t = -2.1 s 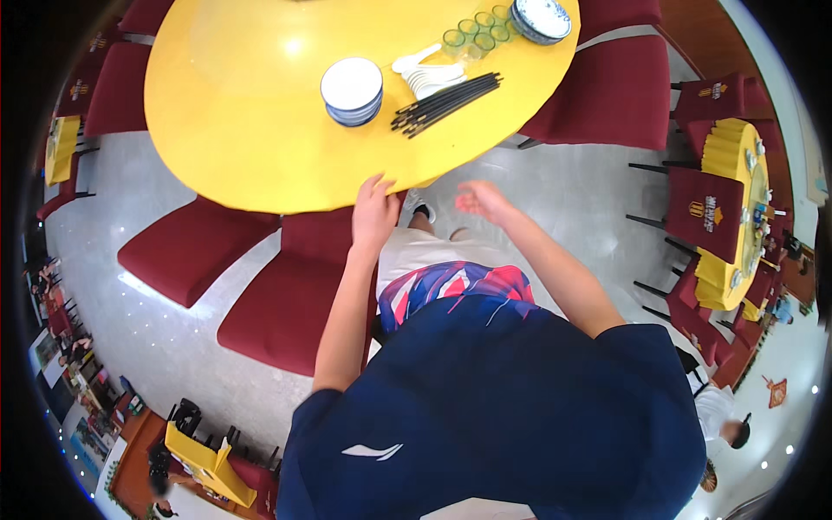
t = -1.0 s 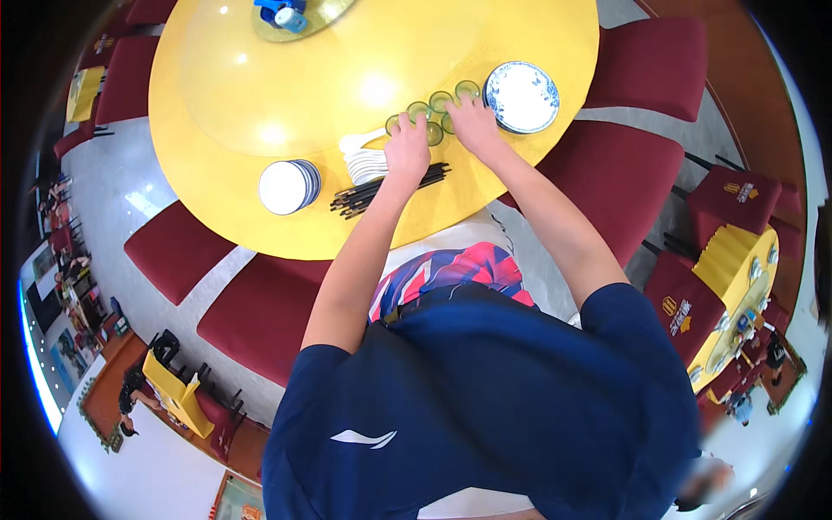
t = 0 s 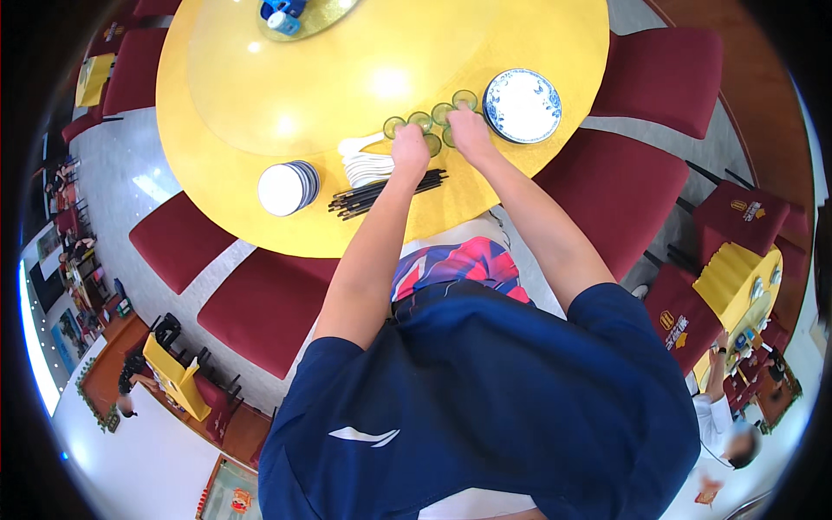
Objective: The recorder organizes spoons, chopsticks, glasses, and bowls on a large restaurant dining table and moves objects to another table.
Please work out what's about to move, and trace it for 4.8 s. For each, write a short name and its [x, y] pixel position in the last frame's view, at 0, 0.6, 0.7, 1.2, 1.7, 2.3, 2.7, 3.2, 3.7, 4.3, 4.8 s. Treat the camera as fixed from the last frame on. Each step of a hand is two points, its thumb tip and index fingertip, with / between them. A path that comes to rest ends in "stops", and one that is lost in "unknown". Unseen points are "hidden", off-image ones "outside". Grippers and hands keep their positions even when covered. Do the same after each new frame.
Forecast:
bunch of four green-tinted glasses: [413, 134] [390, 172] [398, 201] [386, 349] [375, 424] [364, 449] [351, 459] [336, 471] [327, 485] [330, 485] [331, 475]
bunch of four green-tinted glasses: [456, 114] [461, 149] [462, 161] [399, 321] [363, 404] [335, 448] [320, 469] [310, 484] [308, 494] [310, 477] [311, 468]
left hand: [418, 139]/[417, 133] [390, 171]/[393, 162] [393, 205]/[399, 195] [411, 329]/[403, 310] [386, 420]/[384, 399] [379, 448]/[370, 438] [355, 454]/[350, 447] [338, 467]/[339, 462] [330, 483]/[332, 478] [331, 480]/[331, 479] [333, 471]/[332, 470]
right hand: [456, 122]/[452, 121] [466, 148]/[462, 137] [478, 160]/[470, 150] [425, 290]/[418, 281] [373, 374]/[372, 369] [337, 431]/[339, 427] [321, 457]/[325, 451] [309, 475]/[311, 473] [309, 485]/[311, 483] [311, 473]/[311, 472] [312, 464]/[314, 463]

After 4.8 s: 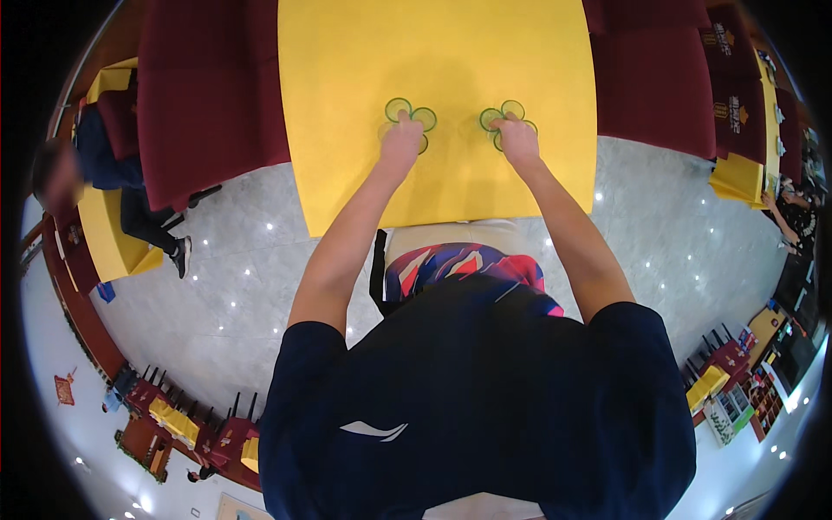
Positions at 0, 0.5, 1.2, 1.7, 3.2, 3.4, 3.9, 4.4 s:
bunch of four green-tinted glasses: [408, 125] [404, 162] [548, 308] [583, 376] [518, 475] [513, 482] [507, 487] [493, 496]
bunch of four green-tinted glasses: [507, 125] [503, 181] [581, 382] [565, 414] [494, 489] [488, 500] [496, 489] [499, 481]
left hand: [409, 135]/[411, 131] [407, 167]/[410, 158] [558, 299]/[550, 303] [592, 375]/[582, 373] [521, 475]/[516, 474] [516, 482]/[512, 482] [506, 486]/[505, 485] [495, 495]/[495, 494]
right hand: [505, 133]/[494, 125] [499, 187]/[498, 176] [574, 378]/[576, 371] [563, 414]/[563, 408] [495, 489]/[494, 484] [488, 500]/[486, 497] [494, 488]/[496, 486] [498, 479]/[500, 476]

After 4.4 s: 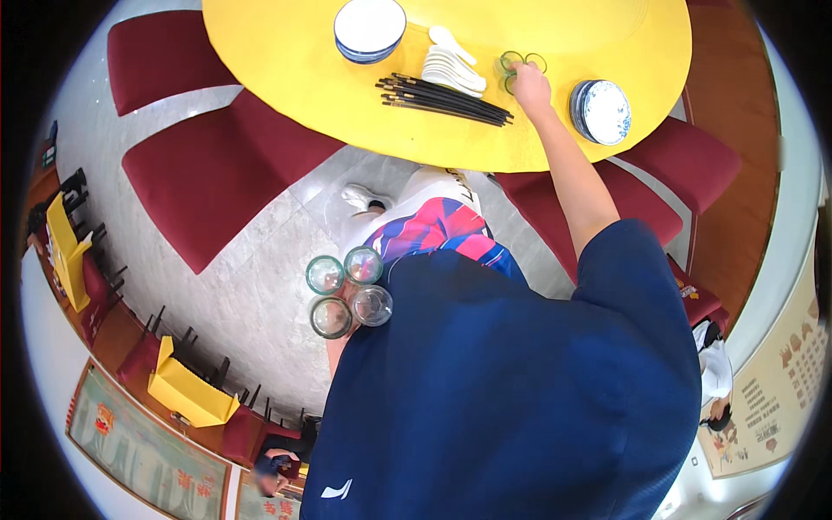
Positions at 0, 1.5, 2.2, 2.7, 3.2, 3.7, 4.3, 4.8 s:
bunch of four green-tinted glasses: [348, 290] [349, 309] [353, 310] [361, 319] [319, 348] [272, 391] [223, 413] [205, 419]
bundle of black chopsticks: [445, 100] [446, 99] [448, 109] [451, 124] [341, 224] [241, 354] [200, 396] [190, 411]
left hand: [346, 278]/[352, 270] [341, 324]/[346, 314] [356, 326]/[361, 316] [367, 319]/[372, 308] [319, 349]/[320, 339] [274, 392]/[271, 390] [215, 408]/[217, 408] [203, 419]/[203, 418]
right hand: [519, 76]/[510, 68] [449, 102]/[448, 93] [447, 104]/[447, 99] [443, 128]/[449, 121] [338, 233]/[355, 221] [256, 353]/[253, 347] [206, 394]/[201, 389] [195, 409]/[190, 407]

